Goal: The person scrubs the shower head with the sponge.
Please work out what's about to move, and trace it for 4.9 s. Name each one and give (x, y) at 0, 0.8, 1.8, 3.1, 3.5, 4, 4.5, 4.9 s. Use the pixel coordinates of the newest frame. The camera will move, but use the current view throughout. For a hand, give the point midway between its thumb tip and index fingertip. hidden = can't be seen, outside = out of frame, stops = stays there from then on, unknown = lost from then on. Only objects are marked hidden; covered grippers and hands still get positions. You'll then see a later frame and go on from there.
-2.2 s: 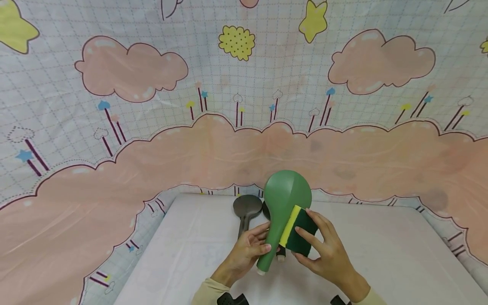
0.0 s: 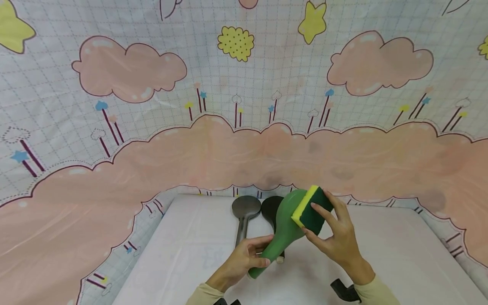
green shower head: (287, 225) (283, 230) (288, 227) (291, 211) (294, 210) (308, 211) (314, 216) (315, 219)
yellow and green sponge: (312, 210) (295, 220) (318, 212) (328, 222) (340, 222) (351, 226) (357, 231) (359, 234)
left hand: (268, 248) (270, 248) (267, 250) (274, 234) (283, 232) (301, 230) (311, 231) (314, 231)
right hand: (303, 218) (287, 229) (309, 219) (317, 228) (330, 228) (340, 232) (345, 236) (347, 238)

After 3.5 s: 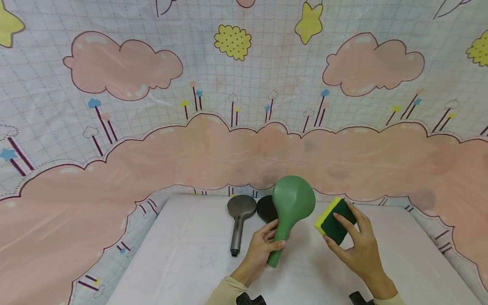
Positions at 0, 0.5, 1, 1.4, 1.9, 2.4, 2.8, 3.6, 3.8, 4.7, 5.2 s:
green shower head: (291, 208) (303, 209) (307, 213) (309, 216) (308, 216) (307, 216) (306, 215) (303, 218) stops
yellow and green sponge: (335, 220) (345, 224) (351, 228) (354, 232) (352, 233) (349, 234) (349, 234) (347, 231) (346, 229) (334, 226) (327, 227)
left hand: (279, 230) (297, 229) (307, 229) (309, 229) (309, 228) (308, 231) (309, 232) (298, 223) (294, 221) (262, 227) (262, 231)
right hand: (325, 226) (335, 229) (340, 234) (342, 236) (339, 238) (338, 239) (338, 239) (335, 237) (335, 234) (324, 231) (317, 232)

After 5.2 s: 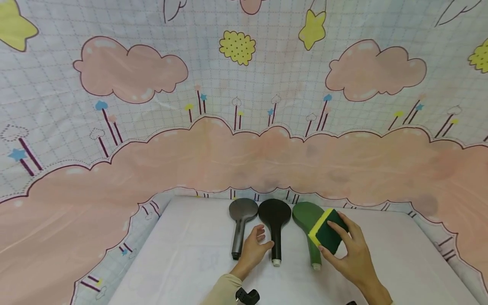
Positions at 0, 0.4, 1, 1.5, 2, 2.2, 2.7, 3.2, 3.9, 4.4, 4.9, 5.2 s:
black shower head: (275, 220) (275, 220) (275, 220) (275, 221) (275, 221) (276, 222) (276, 216) (274, 209) (273, 204) stops
yellow and green sponge: (329, 231) (325, 231) (322, 233) (323, 233) (322, 232) (323, 232) (323, 232) (321, 228) (311, 224) (302, 221) (295, 220) (293, 220)
left hand: (264, 234) (266, 235) (271, 238) (270, 235) (272, 241) (270, 241) (270, 238) (267, 234) (261, 233) stops
right hand: (318, 235) (315, 236) (313, 237) (314, 238) (314, 237) (314, 236) (314, 236) (312, 233) (303, 230) (293, 227) (286, 226) (283, 227)

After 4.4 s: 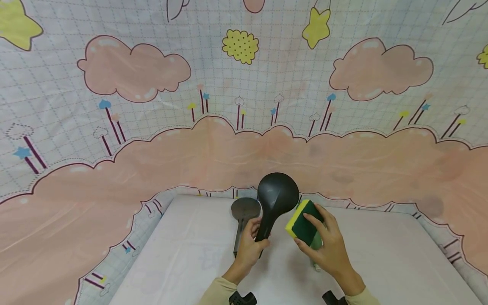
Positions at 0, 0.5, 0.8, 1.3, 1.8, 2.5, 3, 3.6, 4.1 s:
yellow and green sponge: (304, 221) (297, 221) (295, 221) (294, 221) (299, 219) (301, 217) (295, 222) (301, 217) (306, 212)
left hand: (262, 230) (265, 229) (265, 230) (264, 231) (263, 234) (260, 237) (259, 238) (257, 241) (255, 243)
right hand: (295, 228) (288, 227) (286, 227) (283, 228) (289, 224) (290, 223) (285, 230) (292, 222) (296, 218)

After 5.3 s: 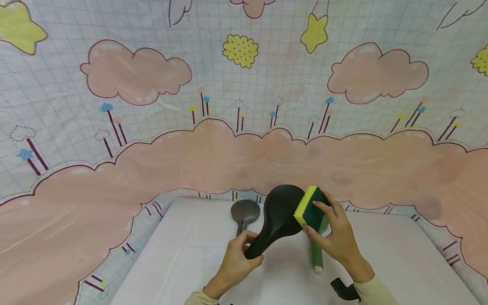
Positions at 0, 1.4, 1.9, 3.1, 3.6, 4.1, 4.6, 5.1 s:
yellow and green sponge: (312, 208) (305, 213) (312, 207) (299, 213) (300, 210) (308, 204) (299, 211) (296, 213)
right hand: (305, 215) (297, 222) (304, 212) (291, 221) (292, 216) (300, 212) (291, 218) (289, 221)

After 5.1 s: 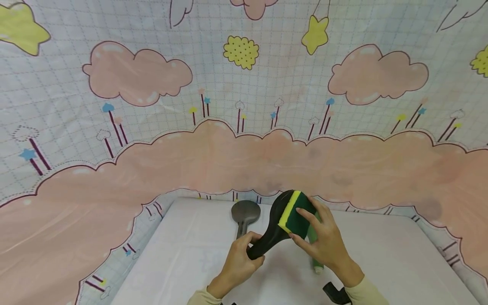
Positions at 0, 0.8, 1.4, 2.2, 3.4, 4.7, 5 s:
black shower head: (277, 219) (282, 220) (281, 218) (277, 208) stops
yellow and green sponge: (297, 214) (314, 205) (311, 209) (299, 218) (302, 213) (294, 217) (292, 218)
left hand: (259, 249) (262, 249) (264, 247) (263, 239) (262, 230) stops
right hand: (289, 222) (308, 209) (303, 213) (289, 226) (293, 221) (286, 226) (284, 226)

